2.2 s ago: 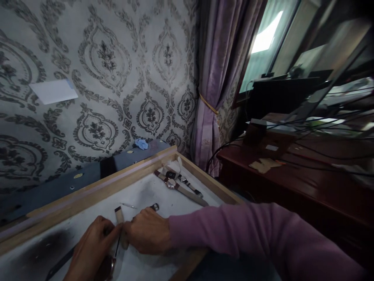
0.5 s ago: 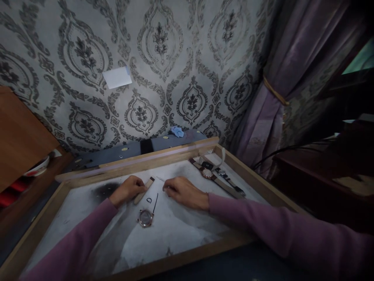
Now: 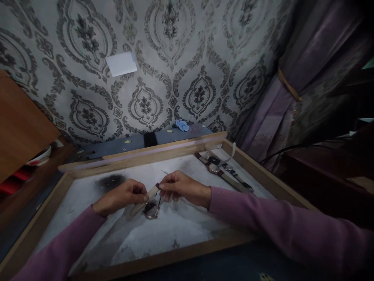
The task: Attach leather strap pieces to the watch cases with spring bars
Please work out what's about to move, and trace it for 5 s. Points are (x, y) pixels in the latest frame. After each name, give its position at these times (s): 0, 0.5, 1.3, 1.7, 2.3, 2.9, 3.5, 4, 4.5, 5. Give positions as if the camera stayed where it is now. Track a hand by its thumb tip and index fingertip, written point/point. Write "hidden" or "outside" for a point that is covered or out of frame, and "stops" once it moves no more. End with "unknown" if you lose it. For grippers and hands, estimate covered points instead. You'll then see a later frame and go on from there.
beige leather strap piece with dark tip: (147, 197) (147, 194) (143, 186) (144, 185) (141, 183) (144, 187) (149, 190) stops
round rose-gold watch case: (152, 211) (152, 211) (152, 211) (152, 211) (151, 210) (159, 202) (158, 201) (158, 201) (157, 201) (154, 205)
thin silver spring bar tool: (165, 173) (165, 173) (165, 173) (165, 173) (165, 173) (165, 173) (166, 173) (161, 178) stops
left hand: (152, 199)/(145, 202) (155, 194)/(150, 197) (148, 186)/(144, 192) (147, 184)/(142, 191) (144, 184)/(141, 189) (146, 187)/(144, 193) (153, 189)/(148, 196) stops
right hand: (158, 185)/(160, 191) (151, 192)/(154, 195) (161, 168)/(149, 185) (169, 156)/(150, 167) (149, 215)/(153, 206) (157, 206)/(162, 194) (172, 174)/(171, 175) (168, 178)/(167, 178) (160, 211)/(162, 200) (157, 209)/(156, 205)

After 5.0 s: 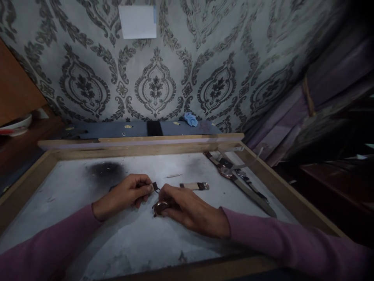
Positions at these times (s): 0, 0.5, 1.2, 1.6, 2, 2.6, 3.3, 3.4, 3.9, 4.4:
beige leather strap piece with dark tip: (154, 187) (155, 187) (157, 190) (157, 192) stops
round rose-gold watch case: (161, 208) (169, 199) (170, 196) (168, 197) stops
left hand: (157, 187)/(151, 195) (157, 188)/(154, 197) (161, 191)/(156, 198) (160, 193)/(158, 200) (160, 194)/(158, 202) stops
right hand: (163, 212)/(162, 206) (167, 199)/(167, 201) (166, 192)/(169, 196) (165, 191)/(168, 196) (165, 189)/(168, 194) (164, 189)/(165, 194) stops

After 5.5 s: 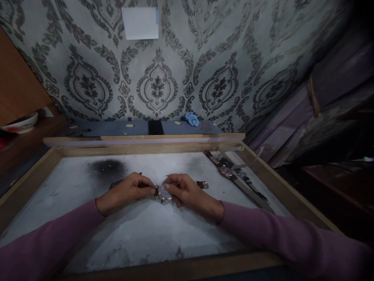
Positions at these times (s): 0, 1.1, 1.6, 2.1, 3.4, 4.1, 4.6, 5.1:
thin silver spring bar tool: (168, 176) (168, 176) (170, 174) (171, 174) (172, 184) (174, 187) (171, 185) (170, 186)
right hand: (162, 185)/(164, 192) (171, 183)/(169, 185) (175, 174)/(175, 177) (169, 173)/(165, 169) (174, 187)/(169, 186) (165, 197)/(165, 188) (164, 199)/(169, 188) (166, 195)/(170, 193)

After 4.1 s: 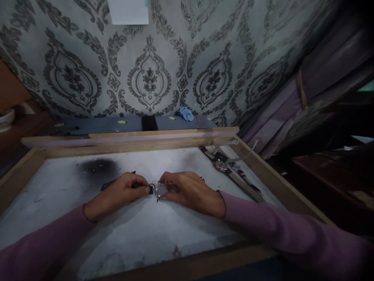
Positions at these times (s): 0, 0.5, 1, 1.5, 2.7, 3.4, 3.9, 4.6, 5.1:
thin silver spring bar tool: (169, 184) (167, 182) (165, 183) (166, 177) (165, 180) (166, 180) (165, 180) (165, 181) (163, 183)
right hand: (161, 196)/(161, 185) (159, 197)/(164, 185) (161, 194)/(165, 191) (159, 182)/(163, 188) (158, 184)/(161, 192) (159, 184)/(166, 192) (159, 185)/(162, 193) (159, 184)/(163, 193) (160, 188)/(160, 190)

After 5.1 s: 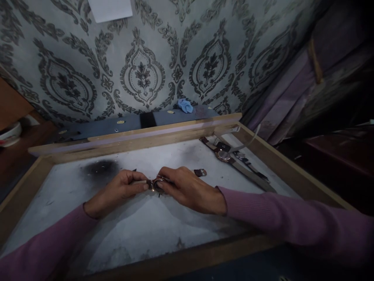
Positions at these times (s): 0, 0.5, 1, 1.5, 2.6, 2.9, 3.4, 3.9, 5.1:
beige leather strap piece with dark tip: (147, 183) (147, 183) (146, 183) (146, 183) (147, 181) (147, 179) (147, 179) (146, 168) (148, 171)
round rose-gold watch case: (159, 184) (158, 185) (158, 185) (158, 184) (158, 181) (158, 181) (159, 182) (162, 173) (163, 172)
thin silver spring bar tool: (162, 179) (163, 180) (164, 180) (164, 179) (163, 175) (163, 175) (163, 175) (168, 165) (170, 170)
left hand: (153, 185)/(151, 191) (152, 185)/(154, 190) (153, 186)/(155, 189) (152, 185)/(152, 190) (153, 183)/(153, 190) (153, 182)/(153, 189) (152, 180)/(151, 188) (151, 167)/(150, 177) (157, 171)/(157, 179)
right hand: (159, 184)/(160, 186) (159, 184)/(158, 186) (159, 184)/(158, 186) (158, 184)/(158, 184) (158, 178)/(162, 184) (159, 178)/(163, 184) (159, 179)/(163, 184) (158, 172)/(162, 172) (163, 173)/(163, 180)

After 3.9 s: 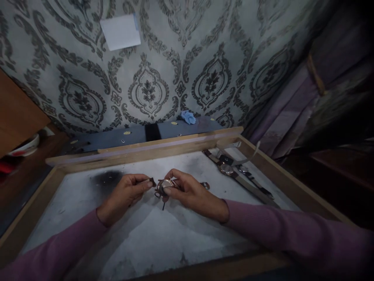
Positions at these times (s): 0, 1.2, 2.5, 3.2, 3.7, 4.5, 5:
beige leather strap piece with dark tip: (151, 182) (153, 186) (154, 187) (156, 189) (156, 190) (154, 187) (154, 188)
thin silver spring bar tool: (171, 180) (173, 185) stops
left hand: (156, 182)/(154, 191) (161, 187)/(161, 194) (161, 190)/(162, 197) (164, 191)/(162, 201) (162, 193)/(160, 205) (162, 187)/(158, 185) (162, 187)/(158, 187)
right hand: (162, 187)/(166, 187) (167, 188)/(167, 194) (166, 190)/(173, 197) stops

